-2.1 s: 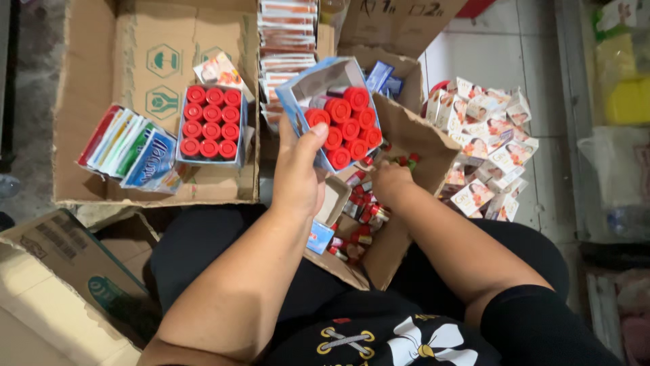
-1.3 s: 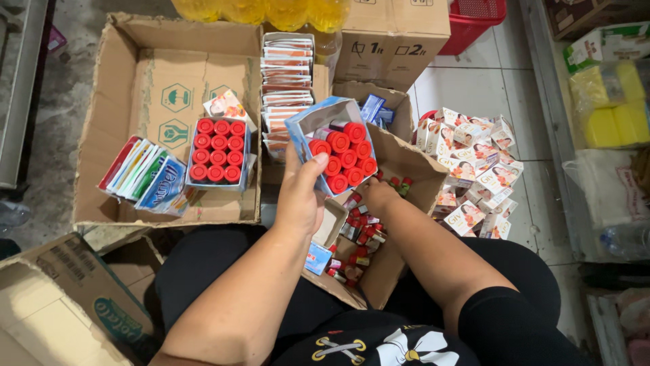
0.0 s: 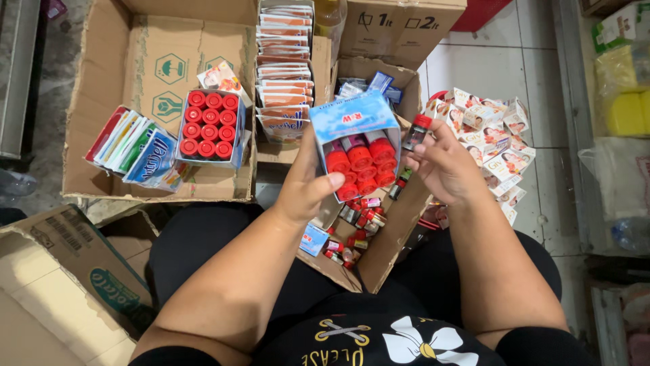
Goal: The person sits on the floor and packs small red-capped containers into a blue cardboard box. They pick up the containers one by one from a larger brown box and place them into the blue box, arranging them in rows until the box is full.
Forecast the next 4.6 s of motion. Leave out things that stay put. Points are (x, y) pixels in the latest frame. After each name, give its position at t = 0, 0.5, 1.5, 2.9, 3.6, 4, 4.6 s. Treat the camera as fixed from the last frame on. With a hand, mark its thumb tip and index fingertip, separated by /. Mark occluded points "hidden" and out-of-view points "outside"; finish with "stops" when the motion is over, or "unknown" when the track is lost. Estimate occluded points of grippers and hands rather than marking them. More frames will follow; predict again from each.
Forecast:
blue cardboard box: (355, 142) (337, 119) (352, 127) (376, 163) (346, 136) (353, 138) (357, 142)
red-capped bottle with pink label: hidden hidden hidden (402, 141) (357, 108) (365, 111) (369, 114)
left hand: (337, 178)/(332, 112) (329, 147)/(313, 103) (339, 143)/(330, 104) (372, 164)/(371, 139) (339, 141)/(331, 117) (345, 141)/(337, 118) (349, 141)/(342, 119)
right hand: (418, 147)/(419, 125) (383, 196)/(382, 193) (370, 211)/(364, 194) (410, 156)/(414, 146) (366, 205)/(356, 194) (354, 200)/(345, 181) (368, 195)/(369, 189)

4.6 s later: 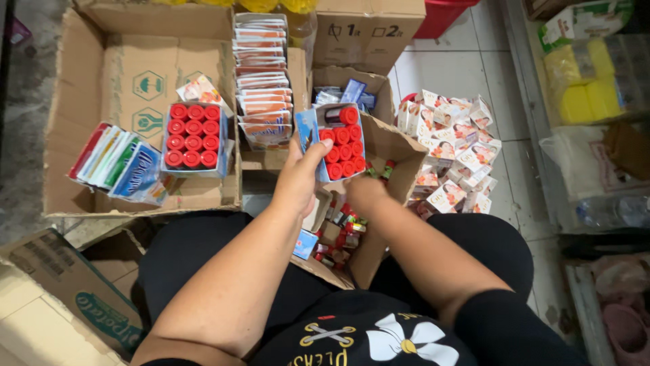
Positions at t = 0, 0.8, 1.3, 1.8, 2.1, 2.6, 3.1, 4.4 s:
blue cardboard box: (333, 142) (351, 160) (352, 161) (346, 154) (334, 140) (330, 139) (329, 136) (354, 167)
red-capped bottle with pink label: (342, 115) hidden hidden (370, 129) (352, 112) (349, 110) (347, 108) hidden
red-capped bottle with pink label: hidden (372, 139) (367, 137) (353, 131) (336, 113) (332, 114) (330, 111) hidden
left hand: (326, 141)/(318, 122) (348, 161)/(344, 137) (348, 164)/(346, 143) (340, 156)/(334, 135) (323, 143)/(315, 121) (318, 146)/(311, 117) (315, 145)/(309, 117) (354, 167)/(351, 145)
right hand: (350, 195)/(350, 190) (376, 151)/(392, 140) (381, 151)/(374, 140) (386, 151)/(376, 138) (403, 143)/(393, 135) (349, 193)/(341, 186) (336, 258)/(310, 253) (371, 160)/(373, 139)

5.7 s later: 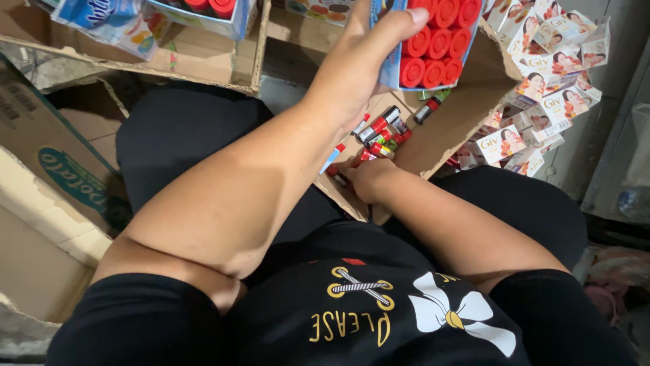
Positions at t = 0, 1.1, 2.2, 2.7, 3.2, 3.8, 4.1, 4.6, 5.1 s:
blue cardboard box: (429, 41) (469, 3) outside outside outside stops
blue cardboard box: (330, 161) (330, 161) (330, 161) (330, 161) (330, 161) (319, 163) (322, 161) (350, 168) (486, 106)
left hand: (414, 25)/outside (424, 12)/outside (422, 259)/(397, 228) (429, 236)/(405, 209) (430, 225)/(408, 205) (384, 113)/(368, 95) (402, 124)/(395, 92) (405, 115)/(406, 73) (439, 86)/(439, 76)
right hand: (360, 189)/(343, 173) (459, 107)/(457, 19) outside outside (563, 56)/(547, 57) (338, 181)/(336, 149) (332, 172)/(335, 150) (363, 153)/(361, 161) (521, 95)/(492, 72)

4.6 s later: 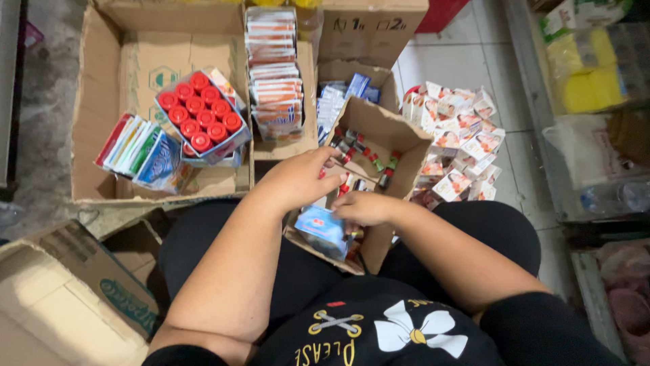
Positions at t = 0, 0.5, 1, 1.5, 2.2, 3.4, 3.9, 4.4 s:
blue cardboard box: (323, 230) (387, 159) (375, 145) (379, 161) (364, 141) (356, 145) (344, 138) (305, 115)
left hand: (340, 180)/(336, 153) (348, 156)/(355, 149) (355, 169)/(341, 145) (362, 175)/(358, 148) (342, 148)/(341, 134) (354, 166)/(352, 141) (342, 154)/(338, 129) (305, 136)/(298, 107)
right hand: (333, 216)/(335, 223) (417, 145)/(394, 136) (388, 148)/(387, 119) (390, 145)/(387, 128) (380, 162)/(394, 129) (340, 208)/(349, 171) (342, 200)/(344, 170) (376, 153)/(381, 124)

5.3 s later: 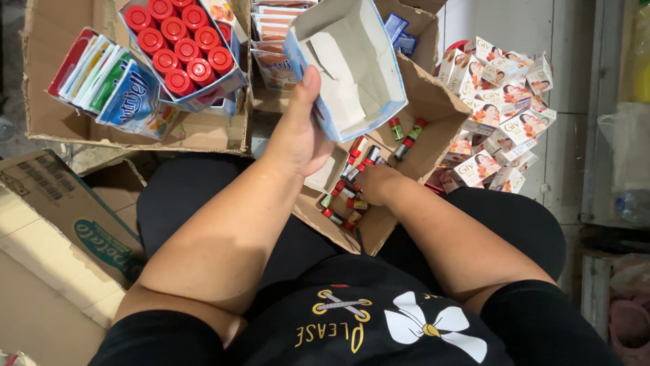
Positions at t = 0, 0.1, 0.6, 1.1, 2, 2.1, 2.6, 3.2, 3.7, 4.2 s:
blue cardboard box: (347, 66) (343, 62) (361, 72) (334, 61) (324, 68) (325, 69) (328, 53) (341, 46) (350, 56) (351, 73)
red-capped bottle with white label: hidden hidden hidden hidden hidden hidden (371, 150) (393, 107) (468, 87) (461, 97)
left hand: (306, 75)/(346, 60) (312, 76)/(348, 57) (385, 133)/(332, 40) (286, 54)/(348, 52) (265, 58)/(332, 45) (269, 59)/(333, 48) (280, 53)/(334, 43) (308, 57)/(349, 44) (323, 69)/(347, 51) (323, 80)/(350, 74)
right hand: (366, 197)/(364, 187) (364, 197)/(364, 185) (365, 195)/(363, 183) (365, 196)/(367, 181) (370, 187)/(351, 171) (375, 189)/(352, 169) (373, 179)/(365, 168) (403, 119)/(401, 100) (486, 94)/(503, 66) (472, 112)/(512, 85)

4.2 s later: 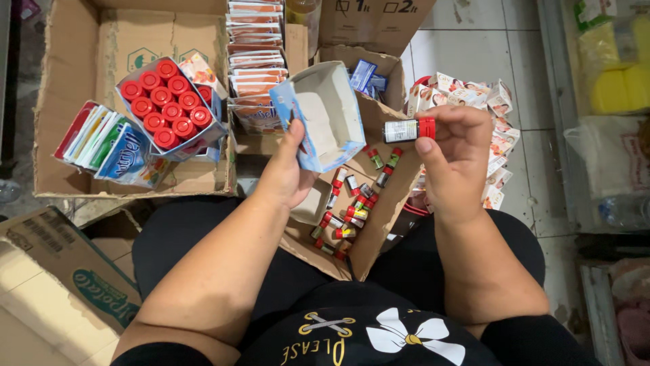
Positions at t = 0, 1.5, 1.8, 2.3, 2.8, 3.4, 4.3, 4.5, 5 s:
blue cardboard box: (320, 116) (299, 105) (297, 104) (330, 111) (309, 100) (299, 105) (302, 108) (309, 105) (345, 120)
red-capped bottle with white label: (408, 130) (325, 128) (321, 125) (326, 124) (332, 124) (325, 132) (324, 129) (329, 127) (341, 130)
red-capped bottle with white label: hidden hidden (347, 150) (347, 142) (324, 139) (308, 144) (312, 143) (316, 140) (327, 141)
red-capped bottle with white label: hidden hidden hidden hidden hidden hidden (355, 151) (377, 124) (328, 162)
left hand: (294, 125)/(320, 116) (279, 126)/(303, 103) (283, 124)/(298, 99) (319, 138)/(323, 114) (295, 126)/(309, 105) (263, 128)/(291, 113) (271, 129)/(300, 99) (277, 127)/(310, 97) (306, 127)/(329, 128)
right hand: (419, 141)/(447, 117) (352, 194)/(347, 181) (353, 155)/(355, 134) (347, 161)/(361, 142) (370, 137)/(368, 132) (356, 209)/(363, 197) (369, 162)/(360, 148) (379, 146)/(390, 121) (333, 179)/(324, 156)

